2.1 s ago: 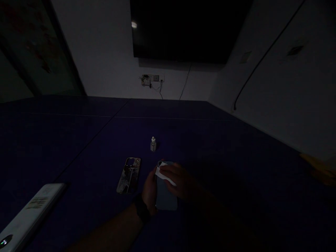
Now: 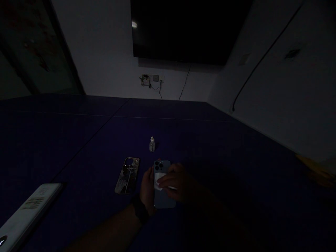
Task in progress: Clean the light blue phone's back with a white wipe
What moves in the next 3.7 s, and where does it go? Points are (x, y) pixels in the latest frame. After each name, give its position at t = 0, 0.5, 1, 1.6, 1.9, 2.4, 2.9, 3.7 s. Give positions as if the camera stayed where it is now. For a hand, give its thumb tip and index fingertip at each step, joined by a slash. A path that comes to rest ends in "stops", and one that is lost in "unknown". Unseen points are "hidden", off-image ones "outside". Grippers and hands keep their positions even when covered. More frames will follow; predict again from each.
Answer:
white wipe: (161, 181) (163, 174) (162, 173) (164, 175) (170, 171) (168, 170) (164, 173) (163, 174)
right hand: (161, 188)/(156, 188) (164, 182)/(158, 181) (163, 182)/(157, 179) (169, 182)/(162, 181) (174, 178)/(167, 177) (171, 178)/(164, 176) (169, 180)/(162, 179) (169, 181)/(162, 182)

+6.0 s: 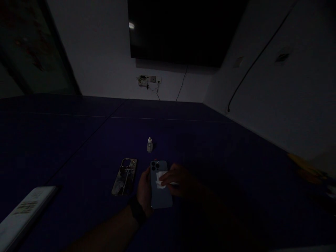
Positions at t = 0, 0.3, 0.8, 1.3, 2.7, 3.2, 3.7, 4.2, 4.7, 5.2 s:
white wipe: (162, 179) (164, 171) (163, 172) (161, 173) (161, 173) (161, 175) (162, 179) (165, 178) (168, 176) (167, 174)
right hand: (168, 185)/(162, 186) (168, 180)/(162, 179) (167, 180)/(161, 179) (166, 181)/(159, 180) (166, 181)/(160, 180) (167, 181)/(162, 182) (167, 185)/(164, 185) (168, 183)/(165, 184) (170, 180)/(167, 182) (170, 179)/(165, 180)

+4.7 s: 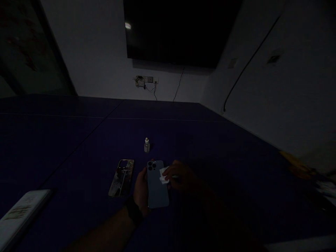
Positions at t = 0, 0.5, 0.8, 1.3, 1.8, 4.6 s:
white wipe: (165, 176) (164, 174) (160, 179) (163, 178) (165, 174) (156, 182)
left hand: (152, 168)/(159, 170) (151, 168)/(158, 167) (151, 168)/(157, 170) (151, 168)/(158, 169) (151, 168)/(160, 168) (146, 166)/(156, 162)
right hand: (167, 180)/(164, 182) (167, 179)/(162, 180) (165, 183)/(160, 185) (167, 181)/(162, 183) (168, 179)/(163, 180) (159, 187)/(153, 189)

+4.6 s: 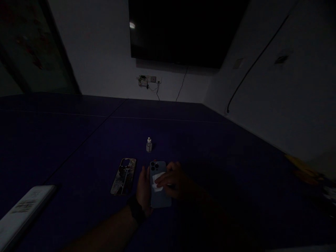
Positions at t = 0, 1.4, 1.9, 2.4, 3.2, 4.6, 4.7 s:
white wipe: (158, 182) (159, 179) (159, 179) (159, 180) (161, 179) (163, 180) (166, 172)
right hand: (161, 187)/(155, 188) (162, 185)/(156, 186) (161, 185)/(155, 186) (162, 185)/(155, 186) (168, 183)/(160, 184) (170, 183)/(161, 186) (172, 178)/(162, 178)

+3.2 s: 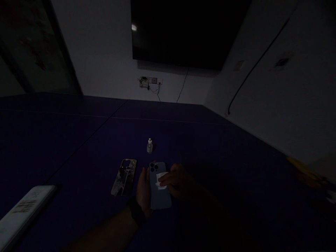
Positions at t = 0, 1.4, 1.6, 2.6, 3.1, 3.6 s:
white wipe: (162, 181) (163, 181) (167, 173) (163, 169) (166, 169) (165, 174)
right hand: (169, 185)/(161, 186) (171, 185)/(161, 187) (172, 180)/(163, 179) (168, 174)/(166, 173) (162, 169)/(166, 169) (160, 179)/(167, 169)

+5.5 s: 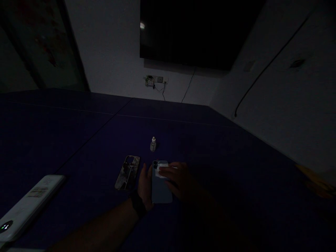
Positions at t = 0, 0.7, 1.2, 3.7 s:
light blue phone: (161, 182) (155, 174) (155, 175) hidden
white wipe: (163, 171) (162, 173) (165, 178) (156, 182)
right hand: (166, 184)/(157, 175) (169, 183)/(158, 181) (170, 184)/(160, 184) (161, 188)/(152, 186)

